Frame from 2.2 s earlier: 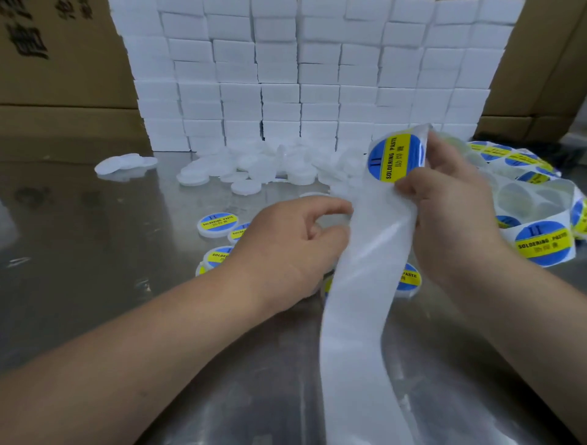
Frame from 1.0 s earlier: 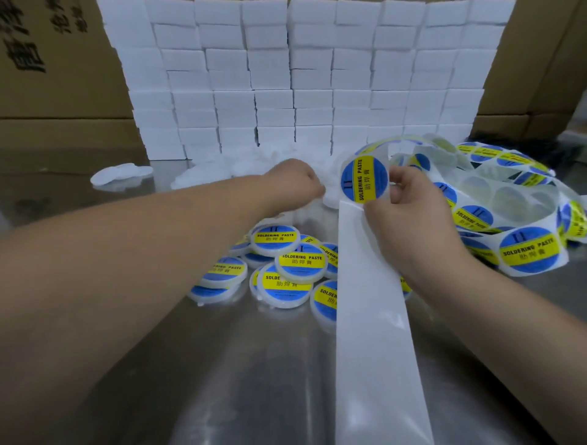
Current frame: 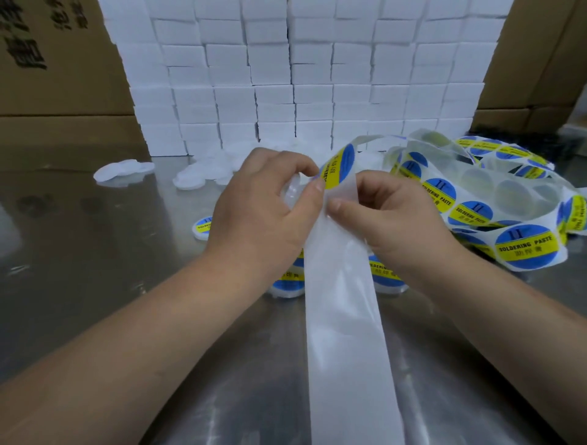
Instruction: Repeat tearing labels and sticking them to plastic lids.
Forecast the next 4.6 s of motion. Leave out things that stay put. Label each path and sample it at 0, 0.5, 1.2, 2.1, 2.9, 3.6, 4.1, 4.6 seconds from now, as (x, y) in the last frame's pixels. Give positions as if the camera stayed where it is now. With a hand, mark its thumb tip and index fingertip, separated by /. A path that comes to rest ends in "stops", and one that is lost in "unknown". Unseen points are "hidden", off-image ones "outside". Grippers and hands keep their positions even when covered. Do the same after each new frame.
long white backing strip with round labels: (335, 229) (336, 236) (348, 232) (369, 232) (358, 233) (344, 243) (338, 249) (340, 250)
white plastic lid: (292, 191) (296, 200) (260, 180) (269, 187) (270, 183) (282, 194) (290, 201) (294, 200)
round blue and yellow label: (337, 168) (334, 182) (307, 166) (317, 173) (339, 178) (312, 197) (302, 202) (305, 203)
left hand: (319, 179)/(329, 176) (337, 192)/(333, 195) (288, 150)/(291, 174) (297, 159)/(301, 183) (325, 182)/(298, 163) (284, 155)/(300, 142) (299, 162)/(320, 156) (324, 184)/(324, 152)
right hand: (323, 201)/(320, 206) (321, 204)/(321, 215) (357, 191)/(365, 166) (387, 177)/(383, 129) (354, 173)/(349, 196) (325, 194)/(322, 204) (315, 206)/(304, 204) (316, 207)/(304, 207)

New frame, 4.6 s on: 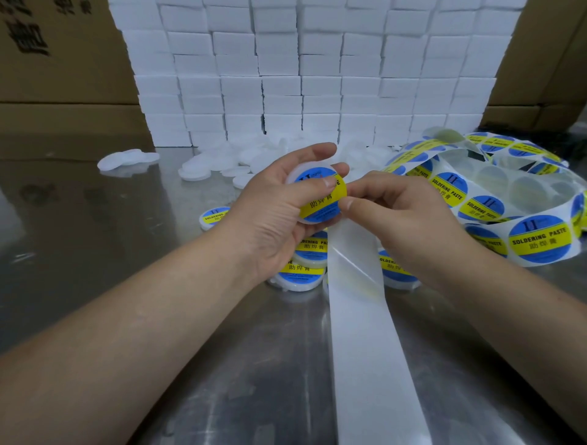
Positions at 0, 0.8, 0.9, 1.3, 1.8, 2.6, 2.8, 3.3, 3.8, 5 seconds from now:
long white backing strip with round labels: (354, 243) (353, 245) (354, 245) (357, 245) (364, 248) (355, 249) (363, 243) (370, 230) (360, 216) (377, 226)
white plastic lid: (312, 190) (314, 192) (314, 192) (316, 192) (322, 193) (327, 202) (320, 210) (294, 207) hidden hidden
round blue and yellow label: (319, 195) (320, 195) (320, 195) (320, 196) (323, 194) (328, 202) (320, 209) (295, 206) hidden hidden
left hand: (338, 175)/(340, 142) (339, 183)/(345, 149) (339, 185)/(345, 149) (337, 179)/(351, 151) (341, 170)/(342, 156) (325, 155)/(339, 180) (314, 166)/(312, 197) (291, 196)/(296, 171) (365, 214)/(359, 154) (343, 179)/(349, 163)
right hand: (331, 199)/(319, 199) (329, 199)/(320, 199) (329, 199)/(320, 201) (335, 191)/(332, 215) (336, 182)/(340, 215) (343, 176)/(334, 215) (360, 165)/(357, 212) (377, 181)/(376, 145) (360, 185)/(377, 118) (390, 181)/(375, 136)

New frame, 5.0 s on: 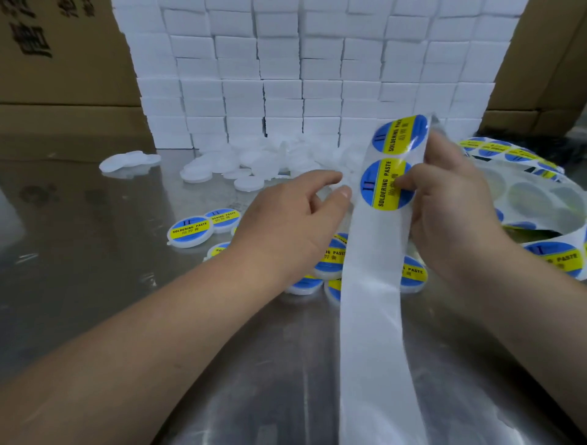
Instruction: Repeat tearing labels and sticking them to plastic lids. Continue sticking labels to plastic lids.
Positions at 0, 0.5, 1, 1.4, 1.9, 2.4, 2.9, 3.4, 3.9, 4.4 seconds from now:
long white backing strip with round labels: (378, 229) (375, 231) (376, 219) (370, 222) (368, 225) (370, 221) (351, 235) (351, 243) (352, 226) (373, 224)
white plastic lid: hidden hidden hidden hidden hidden hidden (316, 195) (309, 201) (254, 173) (266, 180)
round blue and yellow label: (386, 184) (381, 190) (383, 182) (376, 186) (374, 188) (373, 179) (346, 176) (334, 200) (300, 159) (313, 166)
round blue and yellow label: (400, 135) (398, 145) (394, 139) (387, 143) (383, 147) (385, 139) hidden hidden hidden hidden
left hand: (345, 183)/(351, 167) (285, 147)/(292, 134) (286, 160)/(302, 122) (285, 161)/(288, 156) (292, 166)/(290, 161) (337, 108)/(343, 108) (348, 190)/(352, 167) (343, 214)/(333, 188) (284, 150)/(280, 170) (300, 160)/(295, 180)
right hand: (390, 184)/(376, 141) (385, 187)/(380, 165) (384, 164)/(384, 149) (378, 170)/(379, 153) (377, 173)/(371, 157) (379, 163)/(374, 190) (353, 210)/(330, 195) (340, 206)/(346, 230) (353, 190)/(356, 168) (398, 170)/(410, 94)

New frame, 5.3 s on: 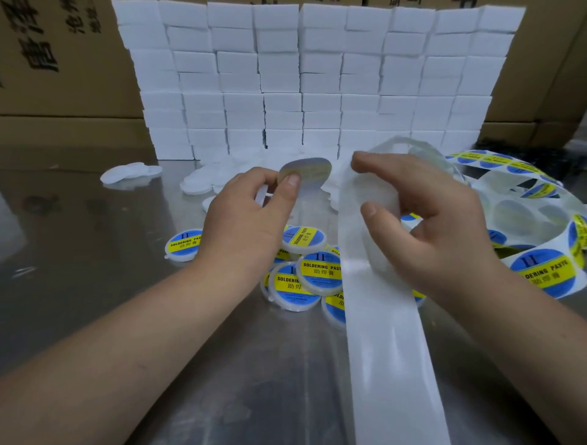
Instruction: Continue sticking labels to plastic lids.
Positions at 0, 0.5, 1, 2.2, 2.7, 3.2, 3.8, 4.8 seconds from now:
long white backing strip with round labels: (365, 248) (383, 263) (365, 260) (363, 267) (361, 272) stops
white plastic lid: (261, 195) (265, 196) (265, 196) (288, 204) (304, 214) stops
round blue and yellow label: (305, 173) (308, 177) (326, 192) (320, 213) (310, 216) stops
left hand: (293, 169)/(293, 195) (295, 171)/(299, 197) (324, 186)/(303, 181) (278, 174)/(303, 168) (299, 169)/(329, 175) (327, 201)/(331, 176) stops
right hand: (367, 199)/(353, 145) (364, 188)/(358, 150) (358, 175)/(337, 216) (340, 206)/(337, 223) (329, 218)/(321, 220) (330, 216)/(320, 219) (331, 212)/(325, 220) (331, 214)/(325, 222)

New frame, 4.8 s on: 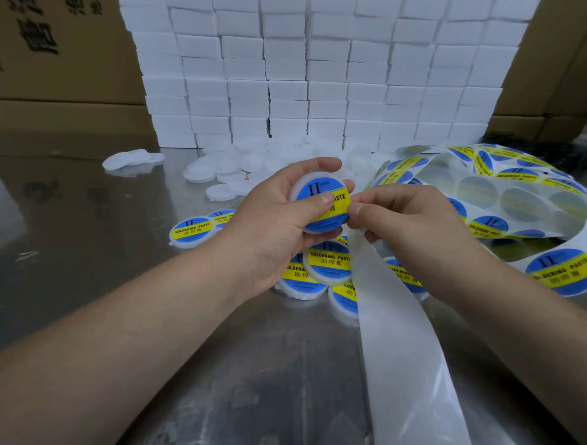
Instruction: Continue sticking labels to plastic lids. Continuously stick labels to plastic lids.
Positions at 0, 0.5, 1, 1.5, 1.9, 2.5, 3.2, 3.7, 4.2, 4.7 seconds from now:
long white backing strip with round labels: (370, 264) (373, 268) (386, 278) (378, 269) (379, 254) (357, 243) (343, 229) (390, 235) (386, 234) (375, 228)
white plastic lid: (318, 201) (320, 196) (339, 215) (343, 222) (324, 217) (306, 226) (292, 221) (282, 217) stops
round blue and yellow label: (323, 205) (323, 201) (340, 215) (344, 221) (325, 215) (306, 224) (292, 219) (282, 215) stops
round blue and yellow label: hidden hidden hidden hidden hidden (379, 185) (357, 179) (400, 161) (390, 165) (380, 176)
labelled soldering paste lid: (348, 296) (348, 296) (348, 296) (348, 296) (348, 296) (348, 296) (348, 296) (331, 349) (324, 286) (324, 286)
left hand: (335, 192)/(346, 162) (331, 185)/(352, 155) (347, 188)/(358, 186) (337, 180)/(350, 203) (312, 169)/(310, 207) (313, 197)/(302, 167) (332, 192)/(342, 172) (369, 317)/(391, 241) (330, 216)/(336, 196) (289, 182)/(290, 139)
right hand: (341, 201)/(335, 209) (343, 195)/(332, 211) (338, 193)/(345, 223) (355, 183)/(347, 230) (375, 173)/(357, 211) (364, 202)/(351, 157) (362, 166)/(357, 208) (401, 194)/(379, 152) (389, 194)/(374, 143) (388, 201)/(368, 147)

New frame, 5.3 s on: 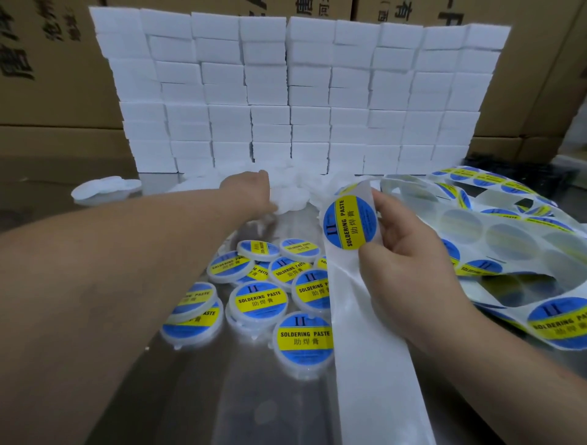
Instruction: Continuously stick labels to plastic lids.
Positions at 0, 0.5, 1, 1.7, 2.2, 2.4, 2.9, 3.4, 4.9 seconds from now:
long white backing strip with round labels: (349, 273) (347, 274) (338, 287) (338, 284) (344, 267) (350, 267) (344, 276) (365, 289) (339, 309)
white plastic lid: hidden hidden hidden (266, 238) (227, 220) (229, 220) (233, 221) (240, 222) (270, 235)
round blue and yellow label: (349, 222) (348, 221) (327, 216) (303, 226) (284, 201) (290, 203) (308, 207) (329, 232) (289, 248)
left hand: (272, 200)/(258, 183) (294, 138)/(292, 142) (320, 229)/(330, 195) (308, 221)/(301, 230) (260, 186)/(259, 218) (268, 190)/(266, 221) (283, 194)/(270, 223) (308, 215)/(273, 211) (262, 205)/(302, 199)
right hand: (359, 249)/(343, 188) (356, 246)/(347, 184) (332, 238)/(312, 221) (329, 251)/(319, 255) (372, 233)/(370, 134) (381, 226)/(384, 124) (363, 246)/(320, 253) (385, 188)/(346, 255) (309, 258)/(291, 260)

